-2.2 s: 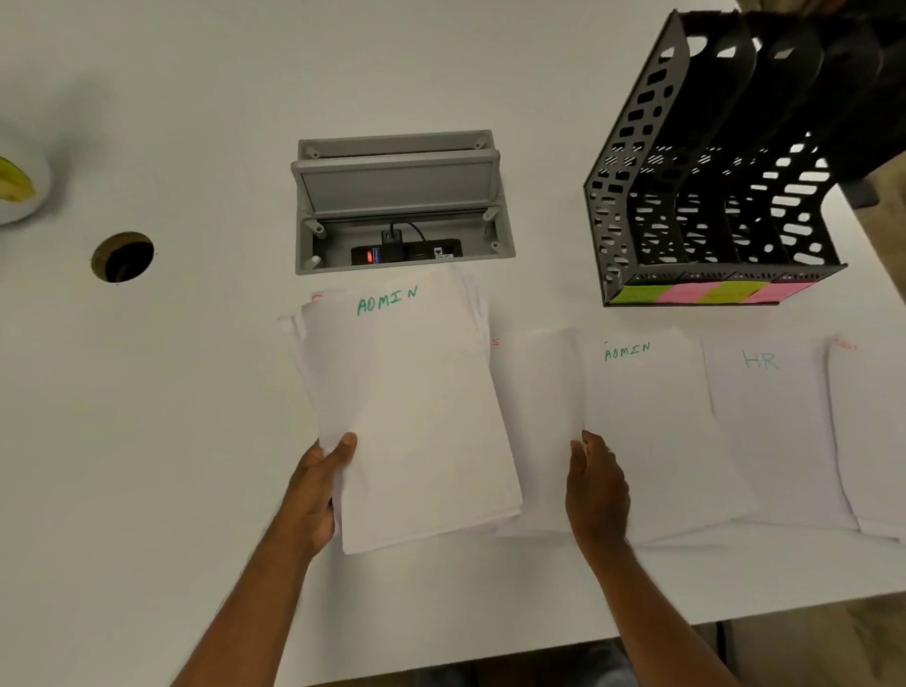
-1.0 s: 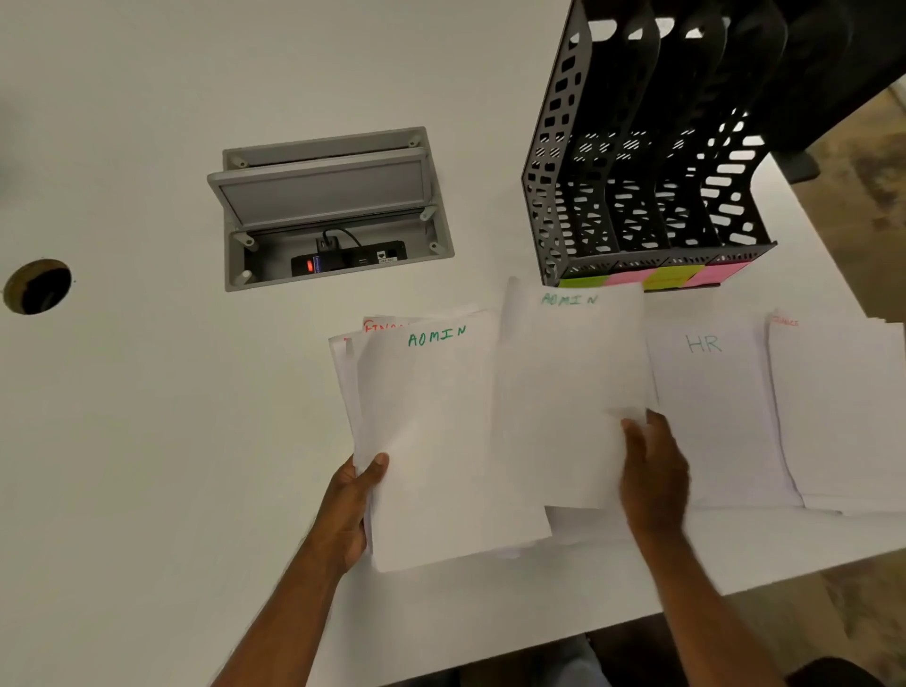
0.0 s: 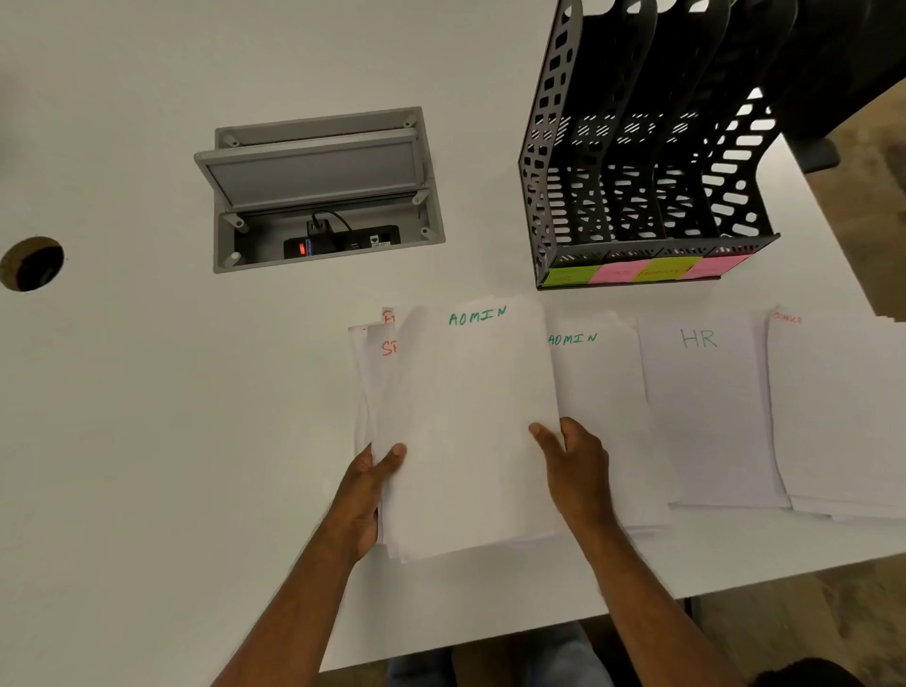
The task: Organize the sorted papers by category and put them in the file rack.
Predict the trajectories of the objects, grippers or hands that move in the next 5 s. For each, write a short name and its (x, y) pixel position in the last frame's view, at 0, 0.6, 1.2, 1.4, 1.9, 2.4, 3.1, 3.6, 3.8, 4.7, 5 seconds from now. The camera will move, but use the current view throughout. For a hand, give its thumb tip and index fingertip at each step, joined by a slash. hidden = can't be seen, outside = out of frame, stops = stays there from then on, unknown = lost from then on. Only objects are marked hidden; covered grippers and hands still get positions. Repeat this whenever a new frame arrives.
stack of mixed labelled papers: (439, 432) (429, 427) (534, 430) (579, 426) (546, 401) (339, 417) (316, 393) (513, 399) (598, 404) (675, 394) (681, 401)
sheet labelled ADMIN: (474, 425) (575, 421) hidden hidden hidden (578, 418) stops
sheet labelled SPORTS: hidden (429, 427) (514, 434) (558, 428) (547, 400) (471, 410) (396, 433) stops
sheet labelled FINANCE: hidden hidden hidden hidden hidden (337, 417) (312, 393) (519, 399) (606, 404) (846, 410) (884, 411)
left hand: (404, 448)/(408, 433) (371, 447)/(377, 435) (480, 435)/(484, 423) (521, 428)/(525, 415) (479, 421)/(475, 408) (282, 451)/(294, 437) (260, 427)/(275, 412) (449, 399)/(452, 385) (548, 417)/(540, 400) (624, 393)/(620, 387) (629, 400)/(624, 391)
right hand: (537, 422)/(543, 447) (624, 441)/(641, 436) (604, 435)/(617, 441) (666, 425)/(686, 457) (640, 396)/(626, 407) (510, 416)/(506, 419) (476, 457)/(508, 413) (626, 387)/(587, 397) (653, 422)/(675, 422) (874, 437)/outside (776, 399)/(789, 396)

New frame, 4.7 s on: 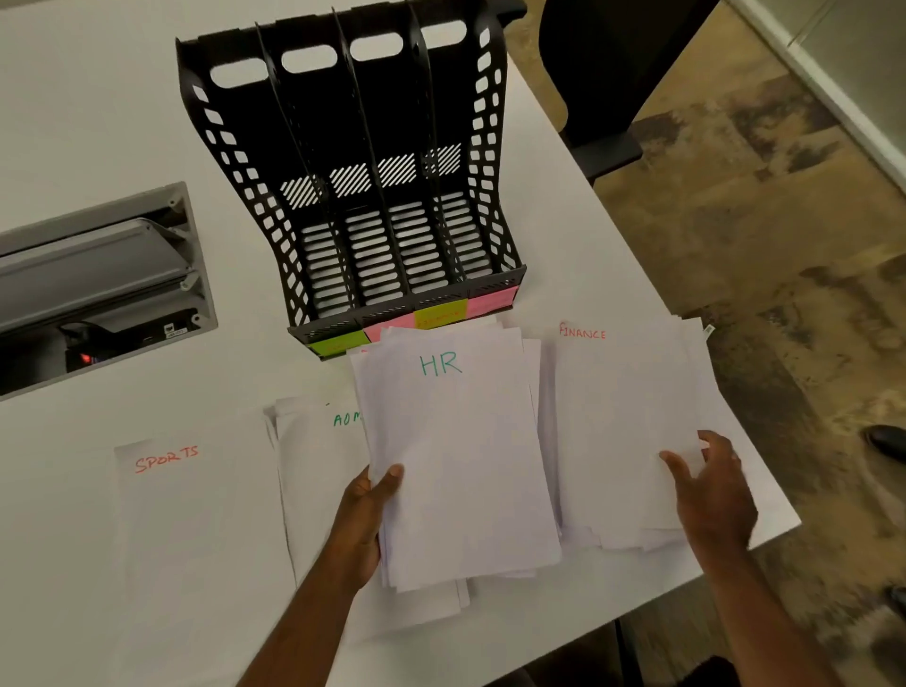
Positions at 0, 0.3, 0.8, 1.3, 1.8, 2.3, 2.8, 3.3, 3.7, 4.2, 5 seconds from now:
stack of mixed labelled papers: (459, 453) (464, 461) (369, 498) (340, 518) (338, 529) (343, 521) (359, 513) (355, 512) (327, 521) (333, 528) (363, 516)
sheet labelled HR: (462, 456) (467, 460) (381, 492) (509, 469) (509, 469) hidden hidden hidden hidden hidden hidden
sheet labelled HR: hidden hidden hidden (329, 522) (327, 537) (478, 472) (512, 478) (512, 478) hidden hidden hidden
sheet labelled HR: hidden hidden hidden hidden hidden (296, 552) (318, 538) (326, 528) (469, 475) (449, 512) (449, 512)
sheet labelled HR: hidden hidden hidden hidden hidden hidden hidden hidden (335, 516) (346, 522) (405, 498)
left hand: (398, 468)/(403, 457) (403, 475)/(408, 460) (304, 518)/(318, 505) (264, 536)/(279, 519) (266, 547)/(283, 531) (275, 544)/(291, 531) (287, 540)/(301, 527) (275, 535)/(294, 523) (253, 543)/(269, 533) (269, 554)/(283, 537) (278, 538)/(300, 524)
right hand: (666, 453)/(703, 440) (543, 446)/(564, 435) (462, 484)/(458, 496) (561, 483)/(595, 458) (400, 521)/(420, 533) (554, 474)/(558, 483) (438, 503)/(463, 490) (441, 489)/(443, 523) (558, 456)/(572, 467) (396, 510)/(416, 521) (463, 489)/(462, 500)

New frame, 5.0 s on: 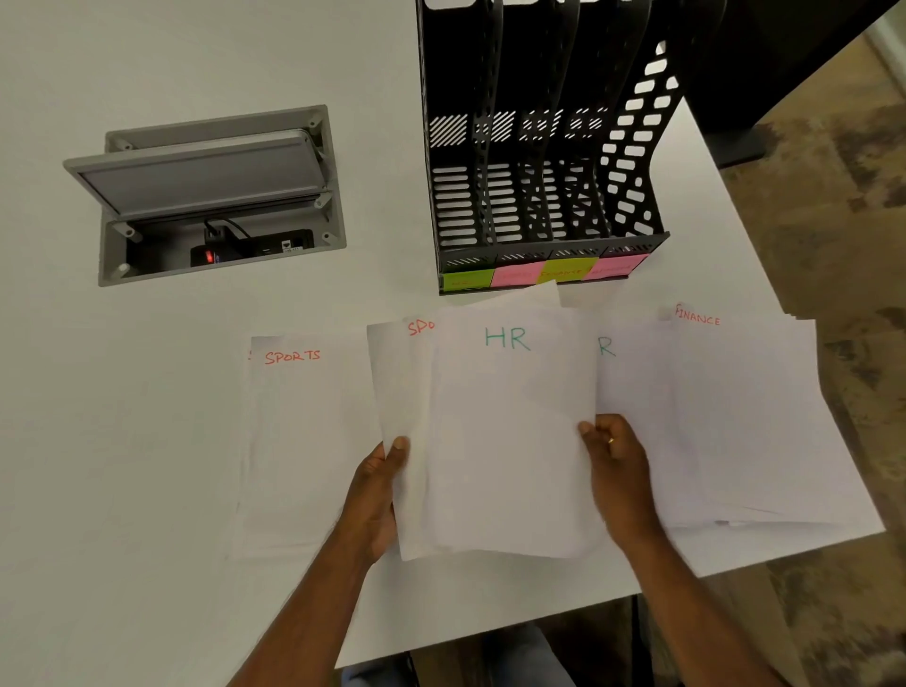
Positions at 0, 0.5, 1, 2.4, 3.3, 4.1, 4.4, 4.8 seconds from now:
stack of mixed labelled papers: (481, 436) (476, 441) (443, 429) (195, 433) hidden hidden hidden hidden
SPORTS paper stack: (311, 445) (311, 445) (311, 445) (311, 445) (311, 445) (321, 446) (315, 448) (287, 441)
sheet labelled HR: (512, 431) (489, 444) (587, 425) (609, 426) (609, 426) hidden hidden hidden
left hand: (406, 439)/(420, 433) (405, 438)/(422, 431) (391, 436)/(399, 425) (109, 457)/(141, 445) (317, 440)/(329, 425) (291, 426)/(265, 430) (280, 433)/(266, 433) (245, 428)/(250, 415)
right hand: (582, 428)/(578, 438) (565, 439)/(551, 448) (662, 417)/(661, 411) (408, 437)/(413, 432) (509, 442)/(524, 421) (399, 513)/(389, 463) (395, 509)/(395, 461) (392, 493)/(404, 456)

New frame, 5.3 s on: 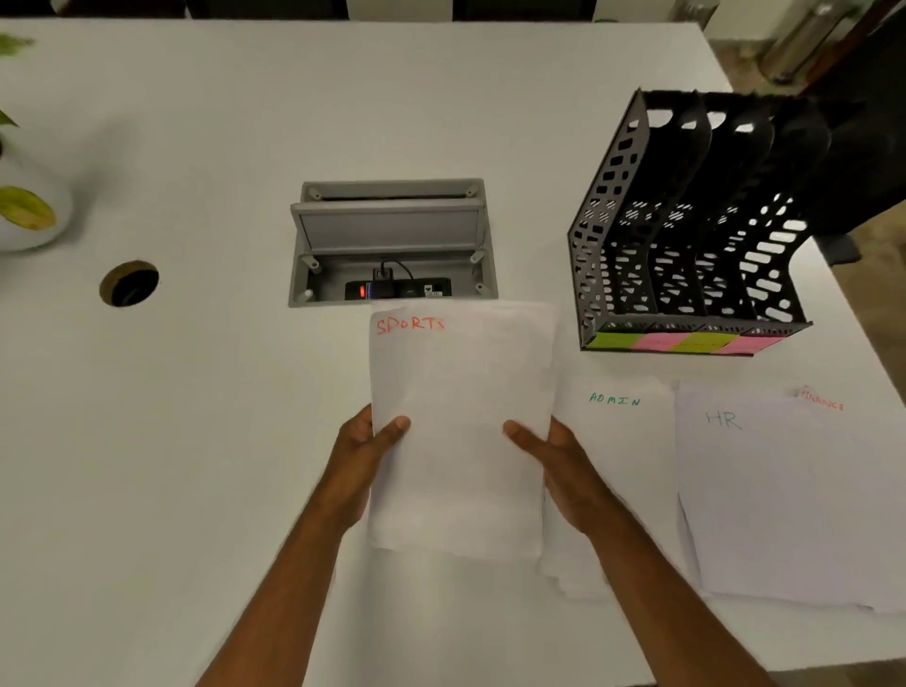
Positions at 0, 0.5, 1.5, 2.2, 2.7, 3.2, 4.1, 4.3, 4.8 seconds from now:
SPORTS paper stack: (460, 428) (490, 407) (542, 361) (884, 189) (674, 216) (680, 256) stops
ADMIN paper stack: (620, 482) (620, 482) (620, 482) (620, 482) (620, 482) (620, 482) (589, 461) (555, 456) (543, 418)
left hand: (409, 420)/(407, 399) (450, 418)/(447, 392) (502, 374)/(511, 368) (637, 318)/(635, 297) (631, 332)/(625, 296) (562, 406)/(526, 384) (545, 457)/(538, 445) (507, 451)/(504, 442) (503, 438)/(503, 415)
right hand: (504, 425)/(505, 405) (514, 441)/(527, 414) (584, 441)/(568, 412) (835, 292)/(848, 280) (686, 293)/(695, 279) (694, 383)/(708, 354) (657, 463)/(681, 441) (625, 433)/(637, 418) (587, 453)/(590, 445)

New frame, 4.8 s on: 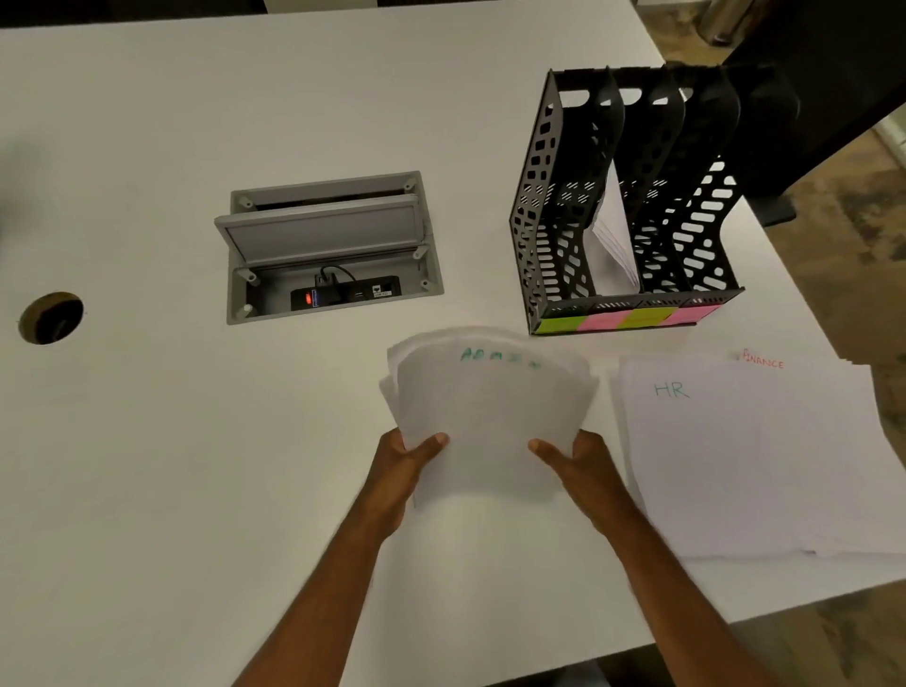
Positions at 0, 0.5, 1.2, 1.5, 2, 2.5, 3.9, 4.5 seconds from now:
ADMIN paper stack: (488, 411) (522, 410) (550, 410) (534, 407) (655, 325) (889, 156) (717, 228) (717, 228)
HR paper stack: (708, 456) (708, 456) (708, 456) (708, 456) (708, 456) (708, 456) (722, 448) (656, 419)
left hand: (446, 437)/(445, 413) (469, 420)/(480, 393) (491, 419)/(500, 393) (494, 415)/(494, 389) (578, 327)/(593, 316) (603, 333)/(596, 288) (671, 438)/(663, 439) (597, 412)/(596, 401)
right hand: (532, 441)/(536, 432) (552, 434)/(555, 426) (566, 423)/(569, 414) (572, 432)/(569, 414) (719, 387)/(712, 377) (866, 239)/(878, 241) (719, 472)/(723, 452) (715, 419)/(743, 408)

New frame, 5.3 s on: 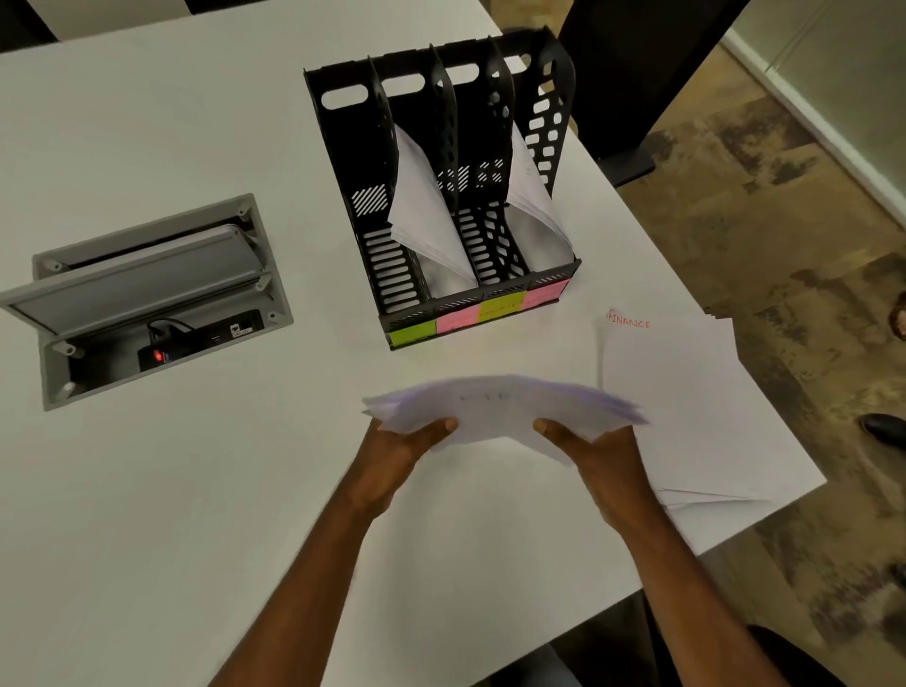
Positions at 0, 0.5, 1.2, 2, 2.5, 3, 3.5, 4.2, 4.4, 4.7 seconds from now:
HR paper stack: (503, 408) (523, 408) (495, 410) (355, 102) (368, 205) (366, 233) stops
FINANCE paper stack: (691, 411) (691, 411) (691, 411) (691, 411) (691, 411) (691, 411) (691, 411) (672, 405) (660, 408) (618, 414)
left hand: (453, 424)/(442, 389) (466, 420)/(462, 383) (438, 414)/(443, 398) (391, 348)/(388, 307) (399, 351)/(389, 311) (399, 355)/(387, 310) (506, 418)/(501, 393) (630, 382)/(604, 381) (620, 383)/(584, 382) (575, 381)/(566, 386)
right hand: (539, 428)/(563, 392) (546, 429)/(573, 395) (540, 436)/(531, 433) (425, 199)/(429, 152) (375, 279)/(402, 236) (423, 321)/(437, 297) (599, 406)/(609, 390) (711, 404)/(753, 409) (684, 405)/(710, 410) (640, 410)/(643, 399)

